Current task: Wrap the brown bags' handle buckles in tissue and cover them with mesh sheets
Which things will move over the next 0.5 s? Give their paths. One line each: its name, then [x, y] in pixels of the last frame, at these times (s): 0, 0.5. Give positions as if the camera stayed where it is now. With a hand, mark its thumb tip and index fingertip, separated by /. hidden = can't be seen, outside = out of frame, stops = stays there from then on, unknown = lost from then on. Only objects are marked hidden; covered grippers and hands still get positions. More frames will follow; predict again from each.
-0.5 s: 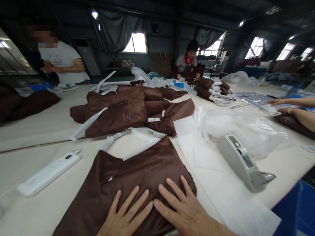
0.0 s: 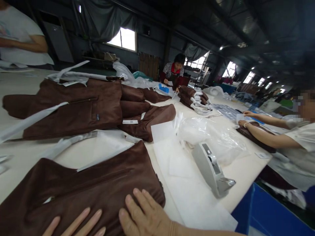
brown leather handbag: [89, 197] [60, 233]
right hand: [128, 230]/[122, 214] [156, 214]/[144, 205]

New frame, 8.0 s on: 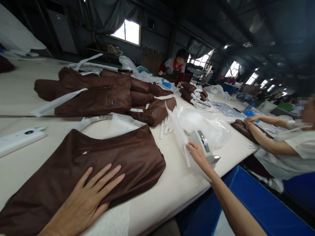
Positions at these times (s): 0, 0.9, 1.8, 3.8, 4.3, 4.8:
brown leather handbag: [96, 170] [103, 173] [114, 161] [111, 158] stops
white foam sheet: [185, 141] [185, 179] [85, 220] hidden hidden [124, 199]
left hand: [113, 198]/[124, 178] [111, 191]/[124, 174] [87, 222]/[124, 172] unknown
right hand: [187, 145]/[186, 150] [180, 188]/[185, 194] [82, 202]/[88, 194] [170, 121]/[172, 123] [170, 116]/[172, 117] [177, 112]/[176, 114]

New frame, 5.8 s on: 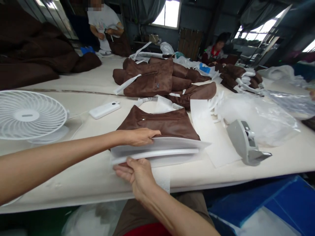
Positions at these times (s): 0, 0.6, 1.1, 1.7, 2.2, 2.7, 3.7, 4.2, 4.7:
white foam sheet: [162, 158] [163, 158] [163, 158] [153, 162] [151, 164] [168, 161] stops
white foam stick: [155, 155] [174, 150] hidden hidden hidden hidden hidden hidden hidden
long white mesh strip: [160, 179] [160, 179] [160, 179] [160, 179] [160, 179] [160, 179] [158, 103] [157, 104] [152, 118]
right hand: [127, 158]/[131, 160] [138, 165]/[138, 172] [184, 153]/[166, 150] [185, 155]/[169, 152] [182, 157]/[167, 153] [180, 158]/[166, 154] [168, 109]/[168, 106] [158, 101]/[160, 102] [160, 127]/[154, 123]

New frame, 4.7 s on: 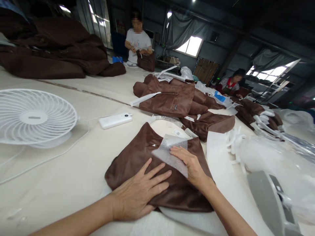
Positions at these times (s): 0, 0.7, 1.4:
long white mesh strip: [171, 152] [174, 162] [175, 170]
left hand: [153, 204]/[170, 186] [153, 201]/[166, 184] [154, 202]/[165, 194]
right hand: [175, 161]/[169, 154] [175, 187]/[162, 180] outside

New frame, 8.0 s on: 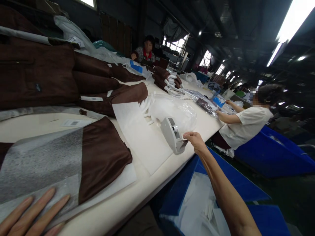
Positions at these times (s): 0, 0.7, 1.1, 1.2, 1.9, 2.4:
long white mesh strip: hidden [45, 178] [47, 184] [50, 182] [45, 189] [42, 188]
piece of clear tape: [182, 138] [189, 157] [154, 175] [99, 209] [8, 207] [53, 191]
right hand: [183, 136]/[184, 138] [185, 153]/[185, 158] [150, 178]/[161, 185] [79, 225]/[105, 223] [23, 203]/[26, 209] [79, 159]/[84, 162]

